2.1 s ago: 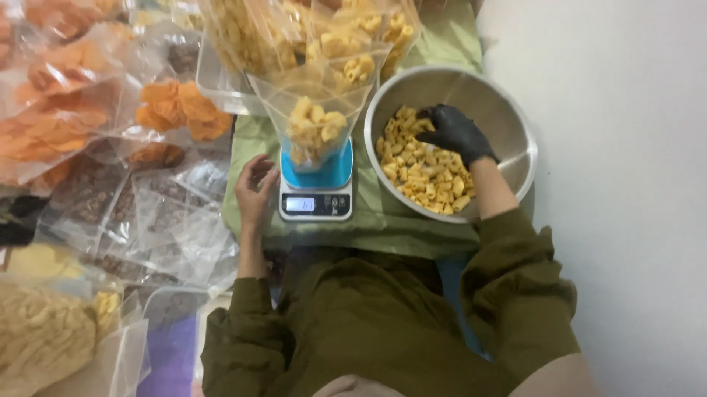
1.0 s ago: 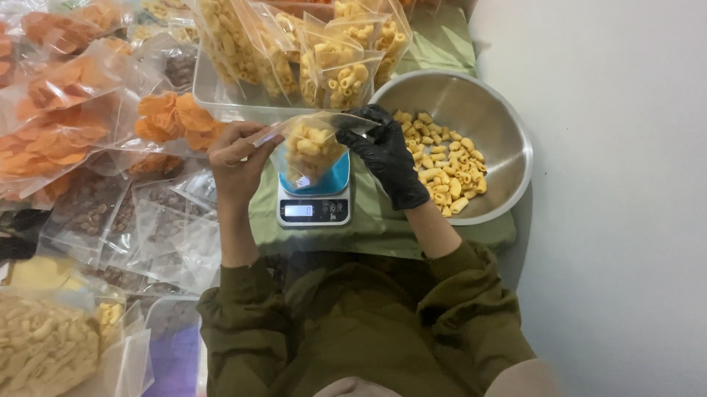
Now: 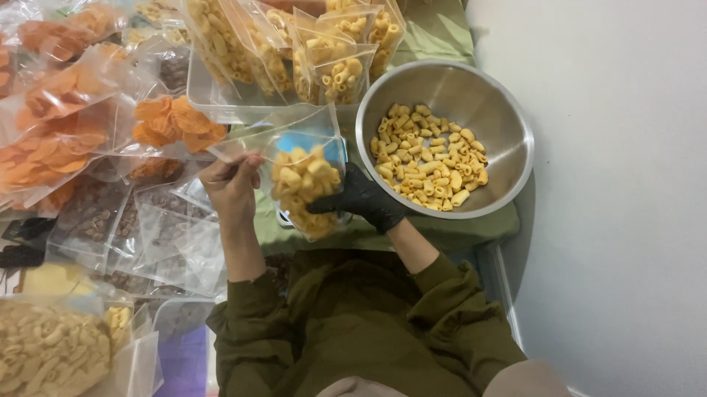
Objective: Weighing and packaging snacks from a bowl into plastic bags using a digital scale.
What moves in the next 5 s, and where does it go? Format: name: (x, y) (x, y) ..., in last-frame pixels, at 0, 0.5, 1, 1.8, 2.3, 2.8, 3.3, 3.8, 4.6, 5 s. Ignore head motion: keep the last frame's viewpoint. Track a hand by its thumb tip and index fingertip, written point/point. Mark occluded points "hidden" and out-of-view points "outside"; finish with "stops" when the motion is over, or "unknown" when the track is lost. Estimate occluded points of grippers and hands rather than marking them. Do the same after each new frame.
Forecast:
left hand: (256, 155)/(254, 154) (269, 153)/(260, 147) (275, 166)/(263, 160) (314, 225)/(315, 228) (306, 230)/(306, 244) (306, 231)/(307, 243) (312, 233)/(315, 246) (313, 234)/(315, 250) stops
right hand: (307, 214)/(304, 178) (310, 192)/(313, 163) (308, 181)/(319, 149) (327, 210)/(337, 198) (306, 215)/(316, 202) (302, 223)/(316, 209) (314, 219)/(321, 211) (316, 209)/(323, 205) (330, 213)/(336, 211) (327, 216)/(333, 213)

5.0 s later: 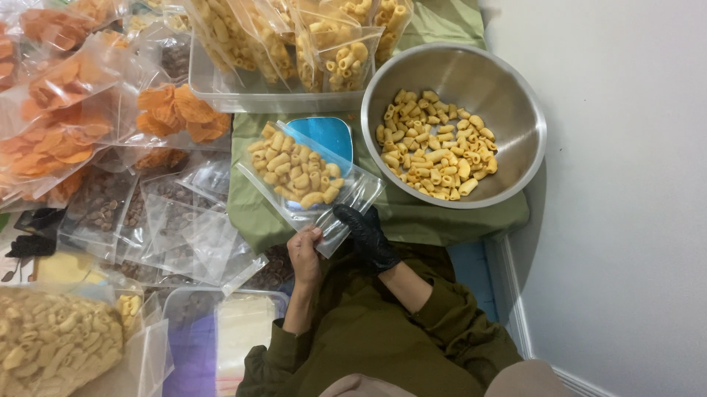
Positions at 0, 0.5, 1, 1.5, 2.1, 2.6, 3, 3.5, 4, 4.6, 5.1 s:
right hand: (332, 209)/(337, 206) (315, 194)/(331, 191) (319, 200)/(332, 196) (320, 203)/(331, 200) (326, 207)/(338, 198) (330, 204)/(338, 201) (321, 200)/(328, 194) (310, 207)/(326, 194) (311, 212)/(327, 196) stops

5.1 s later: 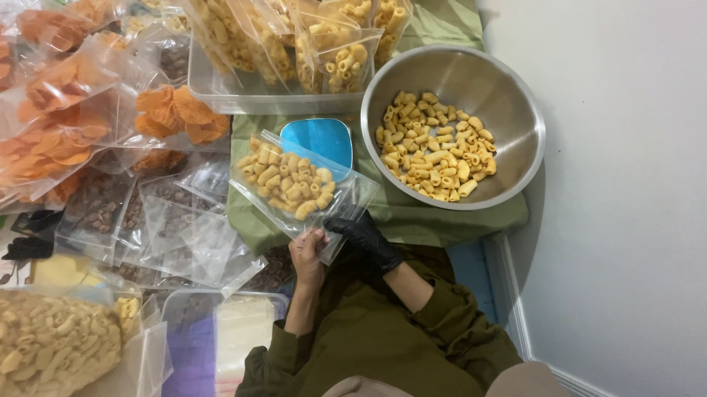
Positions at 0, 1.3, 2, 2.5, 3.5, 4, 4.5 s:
clear zip bag of yellow macaroni snacks: (299, 191) (300, 191) (305, 194) (307, 195) (308, 196) (310, 196) (316, 184)
left hand: (321, 229)/(323, 240) (322, 228)/(322, 240) (328, 230)/(332, 245) (329, 234)/(328, 247) (331, 236)/(327, 251) (331, 240)/(327, 254) (329, 230)/(326, 242)
right hand: (312, 215)/(329, 196) (314, 220)/(331, 196) (330, 208)/(340, 196) (342, 206)/(345, 201) (359, 186)/(360, 186) (361, 188)/(366, 191) (369, 185)/(377, 186)

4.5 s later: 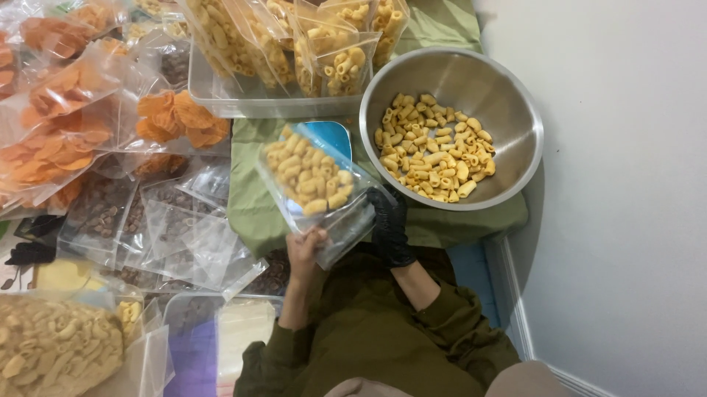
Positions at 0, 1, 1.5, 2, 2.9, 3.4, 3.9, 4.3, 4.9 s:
left hand: (328, 231)/(325, 243) (329, 218)/(325, 220) (327, 218)/(324, 223) (317, 209)/(308, 213) (312, 215)/(307, 226) (306, 213)/(300, 221) (295, 217)/(289, 221) (283, 214)/(277, 223) (279, 223)/(274, 234)
right hand: (368, 187)/(376, 188) (320, 216)/(324, 212) (324, 214)/(327, 212) (327, 216)/(329, 216) (300, 216)/(312, 210) (301, 225)/(315, 220) (315, 217)/(323, 210) (326, 217)/(332, 210) (326, 214)/(331, 206)

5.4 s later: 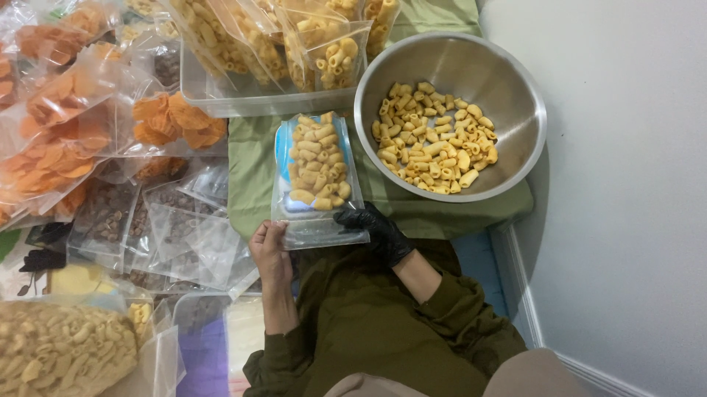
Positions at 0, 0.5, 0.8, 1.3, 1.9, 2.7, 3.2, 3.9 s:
clear zip bag of yellow macaroni snacks: (317, 176) (316, 177) (316, 177) (316, 177) (315, 177) (313, 179) (312, 179) (303, 178)
left hand: (282, 224)/(277, 233) (292, 217)/(285, 227) (297, 216)/(289, 225) (293, 219)/(291, 224) (328, 214)/(324, 215) (322, 220)/(318, 228) (324, 219)/(321, 227) (312, 217)/(310, 222)

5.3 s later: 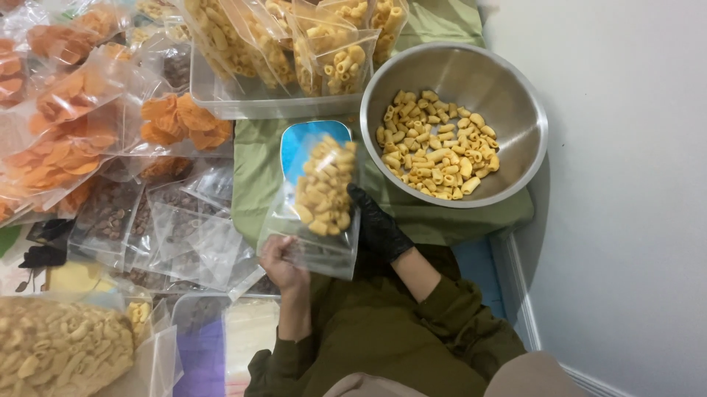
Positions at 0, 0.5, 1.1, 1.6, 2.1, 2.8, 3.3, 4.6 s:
clear zip bag of yellow macaroni snacks: (320, 201) (320, 207) (308, 207) (295, 212) (295, 213) (294, 213) (297, 205) (278, 153)
left hand: (285, 237)/(284, 247) (280, 236)/(283, 226) (270, 235)/(267, 231) (250, 235)/(248, 234) (252, 236)/(249, 236) (239, 241)/(239, 236) (216, 255)/(183, 232) (310, 228)/(306, 235)
right hand: (334, 180)/(321, 190) (330, 174)/(324, 180) (331, 172)/(328, 156) (332, 229)/(338, 178) (349, 203)/(349, 188) (346, 197)/(347, 190) (374, 183)/(371, 184) (352, 185)/(355, 187)

